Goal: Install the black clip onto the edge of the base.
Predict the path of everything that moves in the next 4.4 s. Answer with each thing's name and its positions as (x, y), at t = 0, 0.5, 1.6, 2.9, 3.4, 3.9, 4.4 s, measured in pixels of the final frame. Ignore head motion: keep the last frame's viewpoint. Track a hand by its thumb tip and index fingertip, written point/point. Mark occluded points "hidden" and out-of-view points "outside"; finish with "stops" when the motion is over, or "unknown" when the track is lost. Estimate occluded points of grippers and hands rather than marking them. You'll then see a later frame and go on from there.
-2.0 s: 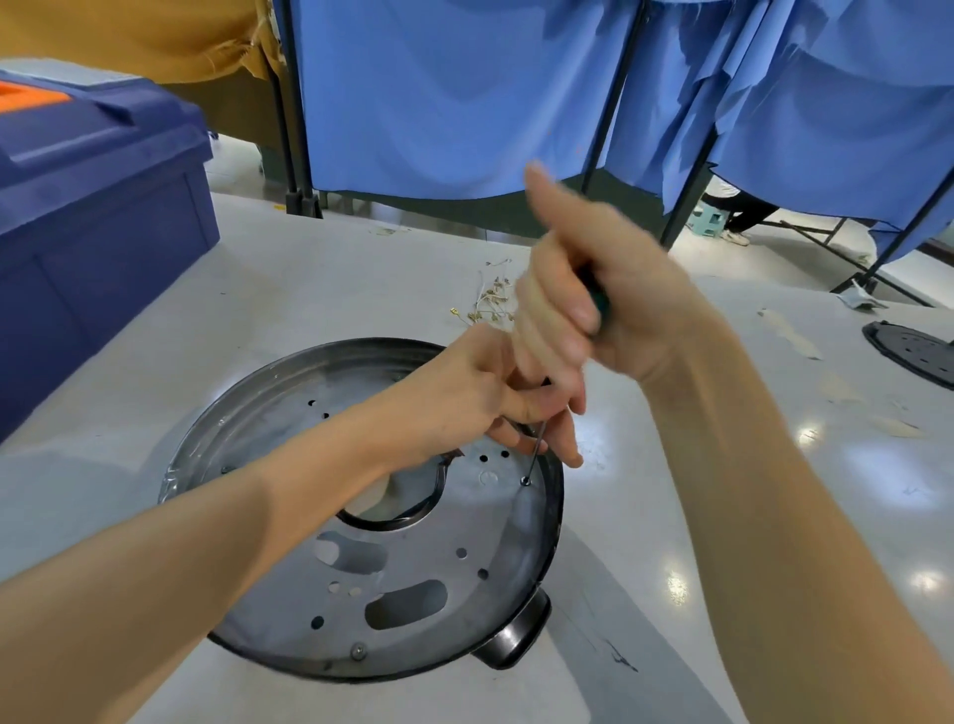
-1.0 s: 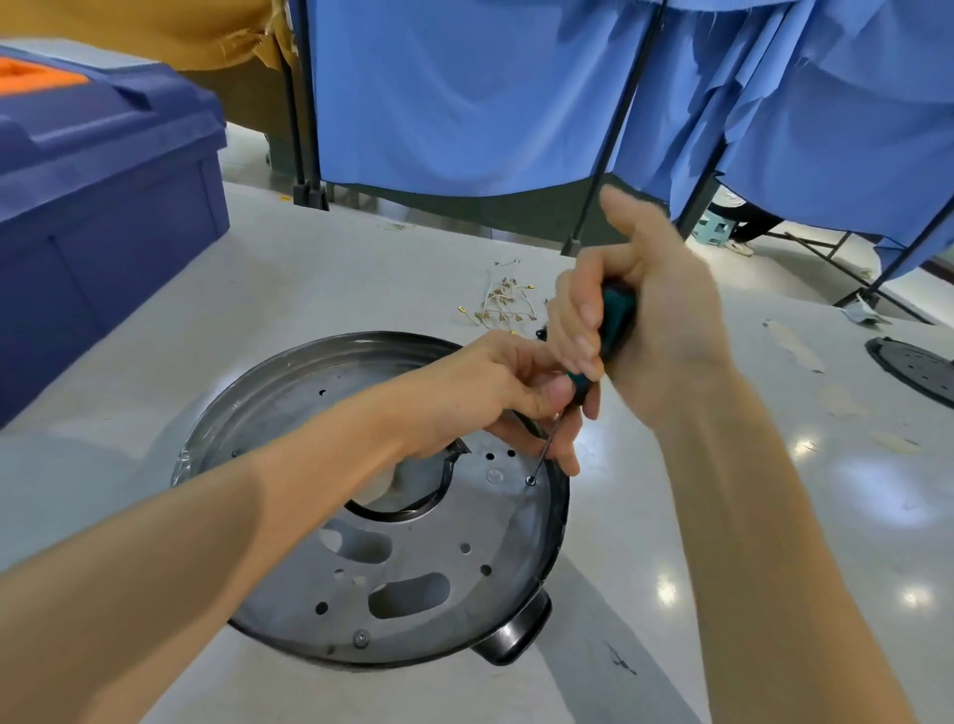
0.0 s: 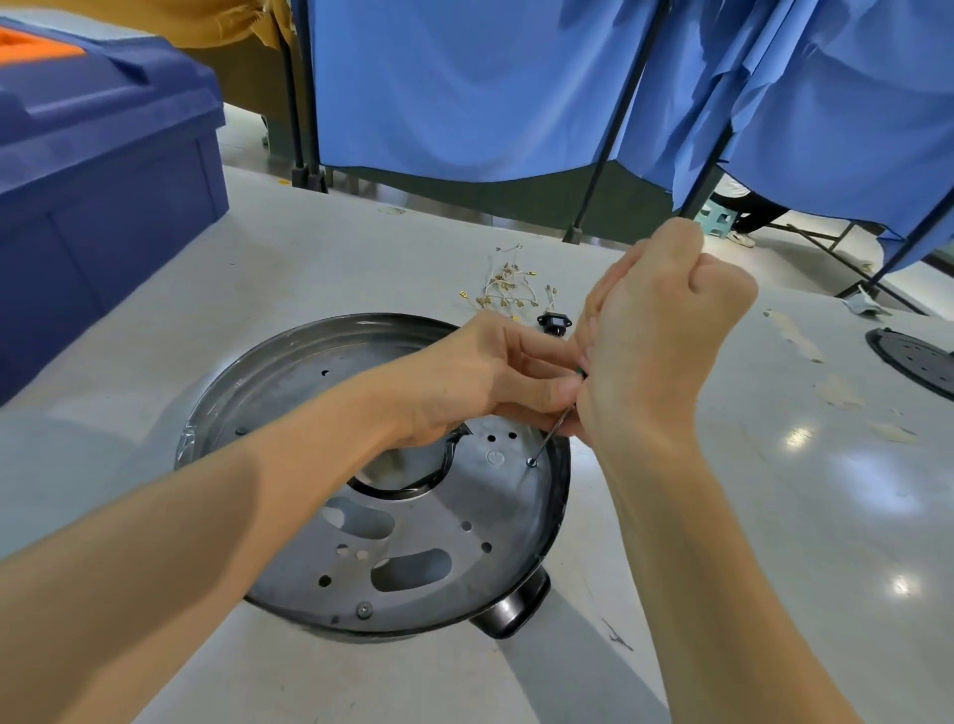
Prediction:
green-handled screwdriver: (578, 388) (594, 381) (592, 390) (590, 368) (589, 354) (570, 365) (560, 367)
left hand: (581, 397)/(611, 389) (578, 394)/(603, 403) (527, 471)/(529, 454) (584, 424)/(566, 420) (603, 386)/(585, 391) (595, 383)/(591, 380) (590, 391)/(594, 404)
right hand: (651, 248)/(615, 326) (568, 200)/(649, 305) (586, 220)/(665, 325) (656, 245)/(626, 295) (602, 201)/(602, 295) (606, 216)/(618, 288) (539, 201)/(588, 299)

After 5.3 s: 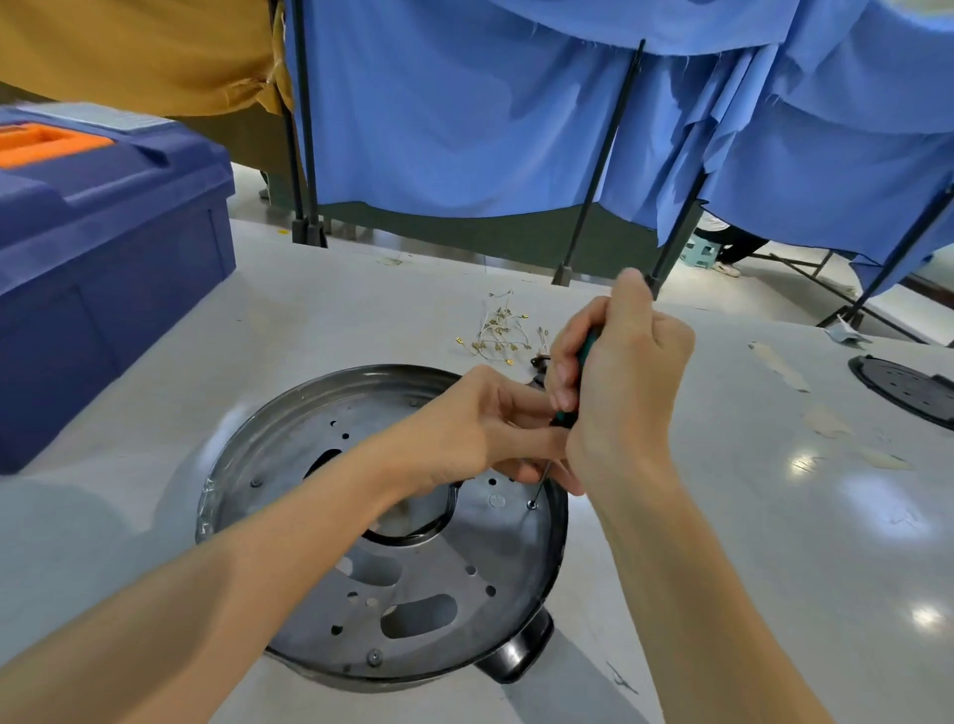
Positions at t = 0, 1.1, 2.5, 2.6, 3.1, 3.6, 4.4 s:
round black cooker base with metal plate: (385, 524) (385, 524) (378, 495) (374, 490) (368, 483) (362, 477) (372, 435)
green-handled screwdriver: (566, 413) (699, 494) (642, 541) (641, 542) (636, 545) (627, 544) (618, 534)
left hand: (580, 446)/(587, 453) (524, 513)/(527, 504) (513, 563)/(483, 528) (505, 559)/(480, 519) (504, 546)/(484, 490) (480, 603)/(528, 461) (512, 457)/(527, 327)
right hand: (603, 276)/(570, 360) (589, 372)/(600, 413) (551, 454)/(546, 487) (550, 456)/(545, 486) (548, 459)/(538, 490) (543, 462)/(531, 489) (530, 433)/(506, 424)

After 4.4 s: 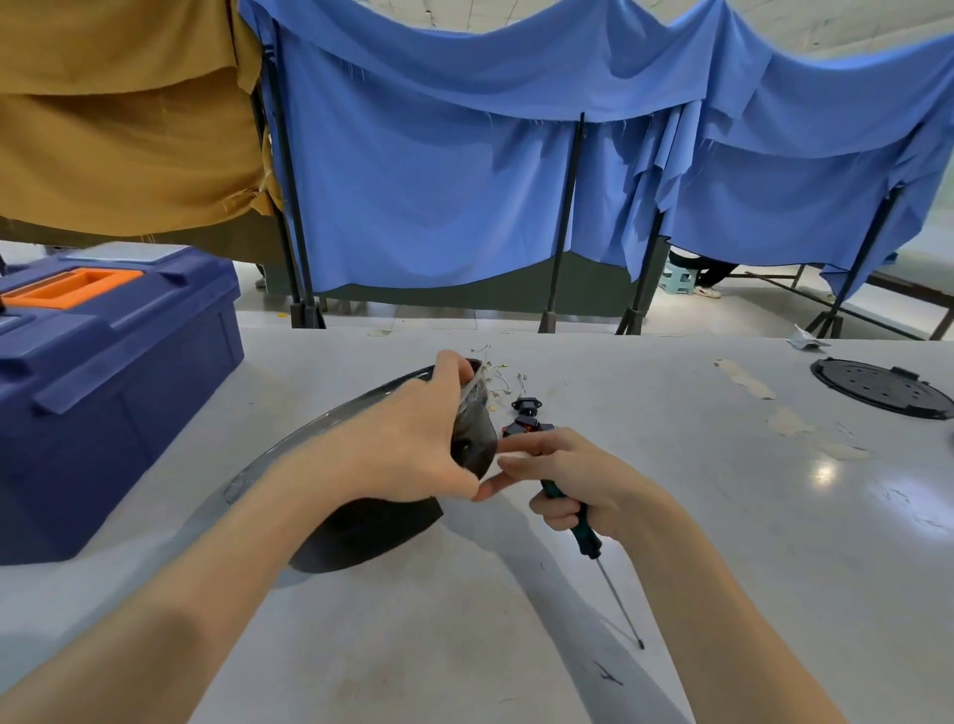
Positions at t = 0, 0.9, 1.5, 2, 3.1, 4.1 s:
round black cooker base with metal plate: (365, 478) (419, 448) (427, 454) (431, 454) (432, 455) (402, 507)
green-handled screwdriver: (589, 542) (559, 481) (552, 491) (551, 493) (546, 474) (615, 529)
left hand: (481, 482)/(482, 376) (365, 375)/(395, 362) (368, 377)/(394, 377) (379, 372)/(392, 349) (371, 383)/(397, 367) (289, 474)/(287, 480)
right hand: (503, 464)/(484, 459) (500, 357)/(481, 299) (490, 343)/(454, 306) (483, 346)/(454, 304) (500, 352)/(465, 309) (502, 453)/(516, 452)

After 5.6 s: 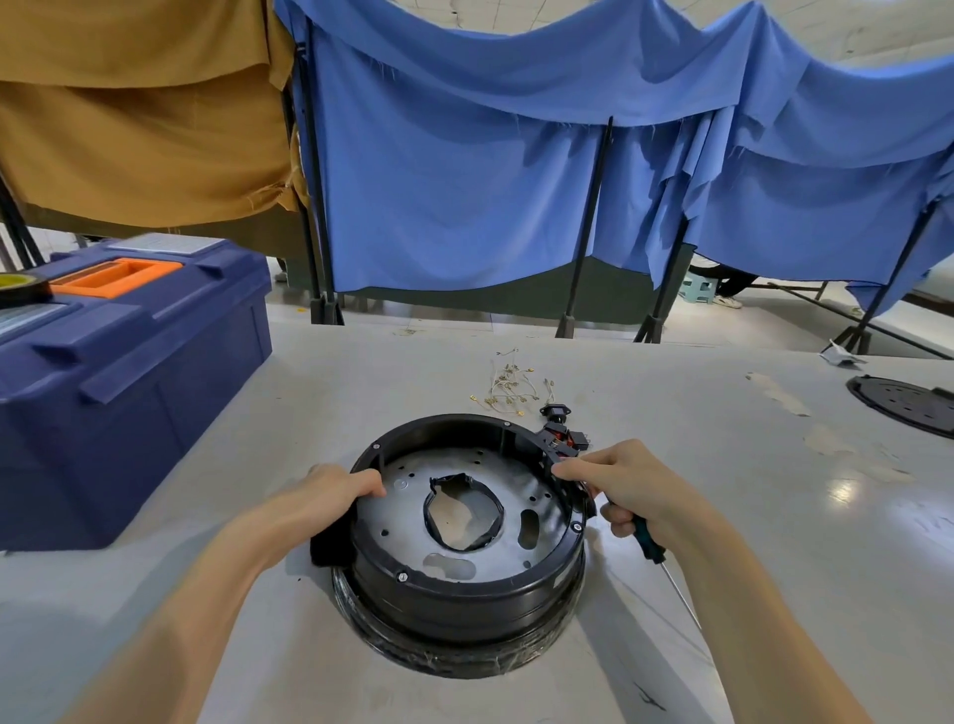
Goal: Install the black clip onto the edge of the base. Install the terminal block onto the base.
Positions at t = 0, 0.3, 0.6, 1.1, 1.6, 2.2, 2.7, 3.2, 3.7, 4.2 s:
round black cooker base with metal plate: (461, 540) (461, 542) (470, 557) (470, 561) (445, 557) (446, 558) (445, 559) (444, 555) (437, 554) (404, 555)
green-handled screwdriver: (653, 549) (648, 541) (654, 536) (652, 536) (668, 431) (620, 459) (619, 503) stops
small black and red rocker switch: hidden hidden hidden hidden (564, 453) (564, 453) (564, 453) (566, 455) (570, 465) (552, 437)
left hand: (386, 491)/(362, 514) (413, 466)/(404, 437) (404, 439)/(406, 436) (413, 438)/(412, 451) (403, 432)/(395, 456) (405, 430)/(404, 445) (406, 431)/(403, 447) (408, 430)/(408, 443) (403, 430)/(403, 442) (398, 423)/(394, 434)
right hand: (550, 475)/(561, 491) (550, 470)/(554, 485) (551, 472)/(570, 491) (552, 455)/(554, 476) (679, 397)/(668, 366) (624, 476)/(619, 455) (592, 453)/(593, 438) (570, 452)/(571, 444) (557, 462)/(580, 458) (552, 458)/(547, 432)

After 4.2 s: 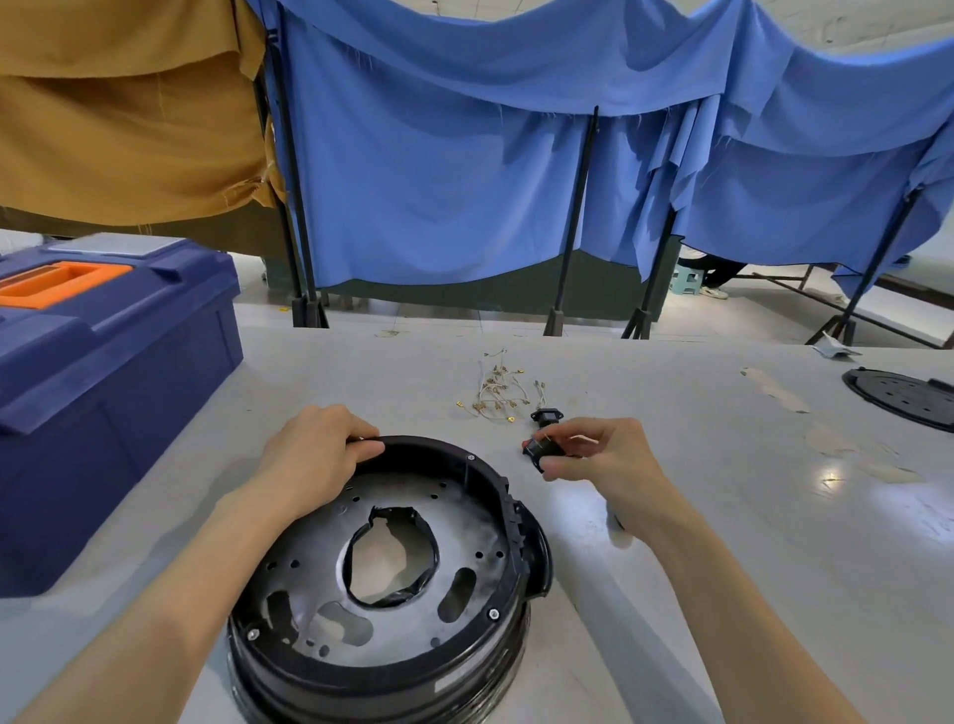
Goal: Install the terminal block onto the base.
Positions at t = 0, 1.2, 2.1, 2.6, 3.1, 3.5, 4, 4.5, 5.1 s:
small black and red rocker switch: (546, 451) (502, 443) (532, 493) (528, 494) (527, 496) (520, 489) (518, 490) (513, 496) (508, 496)
left hand: (376, 439)/(372, 450) (504, 446)/(502, 439) (504, 510)/(491, 497) (504, 529)/(497, 503) (506, 527)/(496, 501) (511, 526)/(499, 499) (510, 528)/(497, 500) (508, 530)/(496, 503) (506, 518)/(502, 501)
right hand: (546, 473)/(540, 445) (510, 452)/(502, 447) (537, 503)/(540, 486) (533, 508)/(535, 493) (532, 510)/(534, 498) (526, 506)/(526, 490) (525, 506)/(520, 489) (521, 509)/(519, 494) (528, 508)/(523, 502)

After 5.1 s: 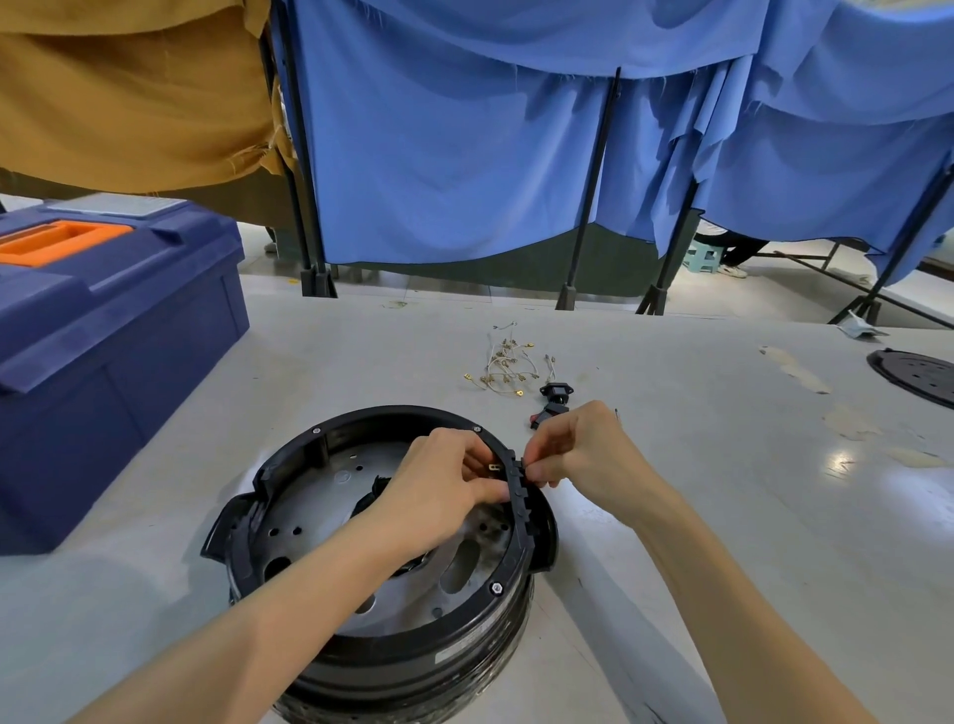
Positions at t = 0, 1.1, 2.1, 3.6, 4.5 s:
round black cooker base with metal plate: (383, 558) (382, 550) (386, 538) (389, 522) (389, 522)
small black and red rocker switch: hidden (581, 419) (553, 442) (527, 445) (541, 460)
left hand: (512, 491)/(508, 474) (494, 420)/(489, 383) (513, 443)/(497, 381) (509, 456)/(533, 420) (500, 483)/(508, 459)
right hand: (535, 482)/(530, 475) (574, 424)/(559, 403) (524, 417)/(525, 415) (531, 430)/(531, 425) (548, 463)/(548, 452)

